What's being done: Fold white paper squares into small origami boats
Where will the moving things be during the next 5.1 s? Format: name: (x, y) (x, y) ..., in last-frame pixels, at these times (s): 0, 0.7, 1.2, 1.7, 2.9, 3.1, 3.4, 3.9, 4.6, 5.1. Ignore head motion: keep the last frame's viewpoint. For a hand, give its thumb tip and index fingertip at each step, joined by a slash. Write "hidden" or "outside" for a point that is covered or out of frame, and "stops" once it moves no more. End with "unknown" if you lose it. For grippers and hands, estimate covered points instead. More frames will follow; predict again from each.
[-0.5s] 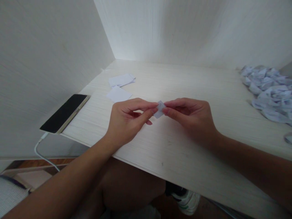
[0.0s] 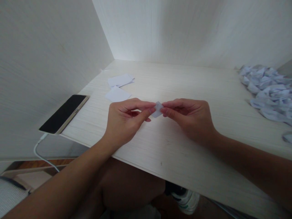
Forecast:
folded white paper boat: (158, 109) (156, 111) (155, 111) (155, 112) (156, 116) (157, 114) (157, 112) (157, 110) stops
left hand: (157, 109)/(158, 106) (160, 109)/(155, 104) (161, 109)/(155, 105) (158, 109)/(154, 105) (155, 114)/(157, 107) (156, 114)/(156, 101) (161, 120)/(160, 110) (159, 117)/(158, 106) (161, 113)/(159, 108) (163, 112)/(159, 106)
right hand: (159, 110)/(160, 107) (157, 110)/(159, 107) (154, 115)/(155, 112) (155, 113)/(158, 119) (154, 117)/(161, 124) (156, 113)/(161, 122) (156, 112)/(162, 120) (160, 113)/(157, 109) (157, 113)/(155, 110) (158, 109)/(158, 112)

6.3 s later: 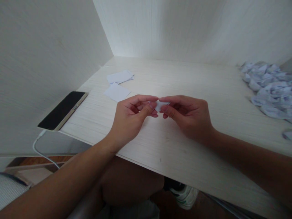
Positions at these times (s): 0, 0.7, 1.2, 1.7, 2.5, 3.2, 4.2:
folded white paper boat: (160, 106) (158, 112) (156, 110) (155, 111) (156, 111) (157, 105) (160, 100)
left hand: (160, 103)/(158, 99) (161, 108)/(159, 105) (159, 109)/(158, 104) (161, 110)/(157, 102) (155, 111)/(155, 105) (158, 103)/(153, 102) (158, 100)/(156, 99)
right hand: (160, 108)/(157, 100) (159, 110)/(159, 112) (156, 110)/(160, 106) (154, 111)/(163, 110) (158, 108)/(160, 107) (160, 107)/(160, 103) (164, 100)/(163, 103)

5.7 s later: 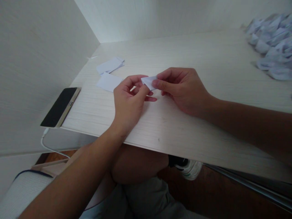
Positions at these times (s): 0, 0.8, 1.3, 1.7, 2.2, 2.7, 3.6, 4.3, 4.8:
folded white paper boat: (149, 83) (148, 79) (145, 78) (145, 77) (147, 78) (148, 79) (150, 80) (147, 89) (147, 95)
left hand: (151, 84)/(148, 79) (149, 85)/(148, 81) (148, 82)/(146, 73) (148, 83)/(140, 58) (146, 78)/(143, 63) (144, 74)/(143, 71) (146, 79)/(145, 77) (150, 88)/(145, 82) (150, 93)/(146, 87)
right hand: (149, 83)/(155, 83) (152, 82)/(156, 74) (150, 81)/(156, 77) (149, 79)/(156, 77) (150, 81)/(154, 74) (150, 80)/(153, 80) (151, 78)/(152, 76) (149, 89)/(151, 84) (145, 95)/(148, 95)

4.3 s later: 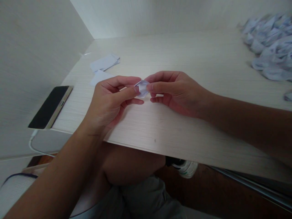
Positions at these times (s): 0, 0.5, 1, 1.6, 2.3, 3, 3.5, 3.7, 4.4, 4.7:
folded white paper boat: (142, 88) (143, 94) (145, 95) (148, 92) (152, 90) (149, 87) (149, 85) (147, 83) (152, 84) (151, 83)
left hand: (145, 87)/(140, 81) (146, 92)/(142, 86) (147, 92)/(145, 87) (152, 89)/(147, 84) (159, 84)/(150, 83) (154, 82)/(148, 82) (153, 81)/(149, 82) (151, 80)/(146, 81) (152, 83)/(150, 82) (154, 81)/(150, 82)
right hand: (145, 88)/(147, 83) (140, 95)/(144, 95) (137, 94)/(147, 95) (146, 89)/(149, 91) (153, 85)/(154, 89) (154, 85)/(151, 89) (157, 87)/(155, 91) (156, 86)/(152, 89) (155, 88)/(155, 95) (154, 85)/(150, 88)

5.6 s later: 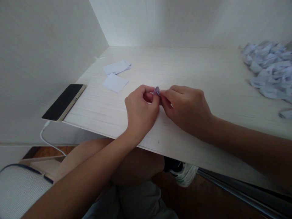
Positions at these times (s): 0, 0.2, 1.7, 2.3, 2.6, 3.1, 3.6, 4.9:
folded white paper boat: (157, 92) (159, 91) (156, 108) (153, 120) (153, 122) (149, 110) (151, 108) (151, 102)
left hand: (160, 89)/(158, 94) (162, 88)/(158, 97) (154, 114)/(150, 114) (145, 123)/(144, 125) (145, 125)/(143, 128) (144, 112)/(144, 117) (146, 110)/(148, 112) (151, 104)/(148, 107)
right hand: (164, 96)/(162, 103) (164, 94)/(161, 100) (160, 108)/(162, 107) (156, 119)/(162, 120) (155, 120)/(160, 122) (156, 110)/(155, 115) (155, 106)/(153, 110) (156, 101)/(156, 104)

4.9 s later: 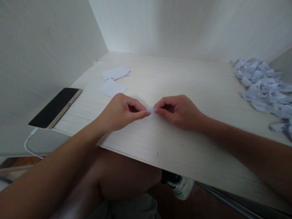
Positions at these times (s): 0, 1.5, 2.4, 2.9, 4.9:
folded white paper boat: (151, 111) (159, 105) hidden hidden hidden
left hand: (151, 113)/(147, 116) (155, 112)/(155, 103) (157, 115)/(159, 111) (140, 101)/(144, 99) unknown
right hand: (155, 110)/(155, 113) (165, 112)/(163, 112) (241, 100)/(258, 93) outside unknown

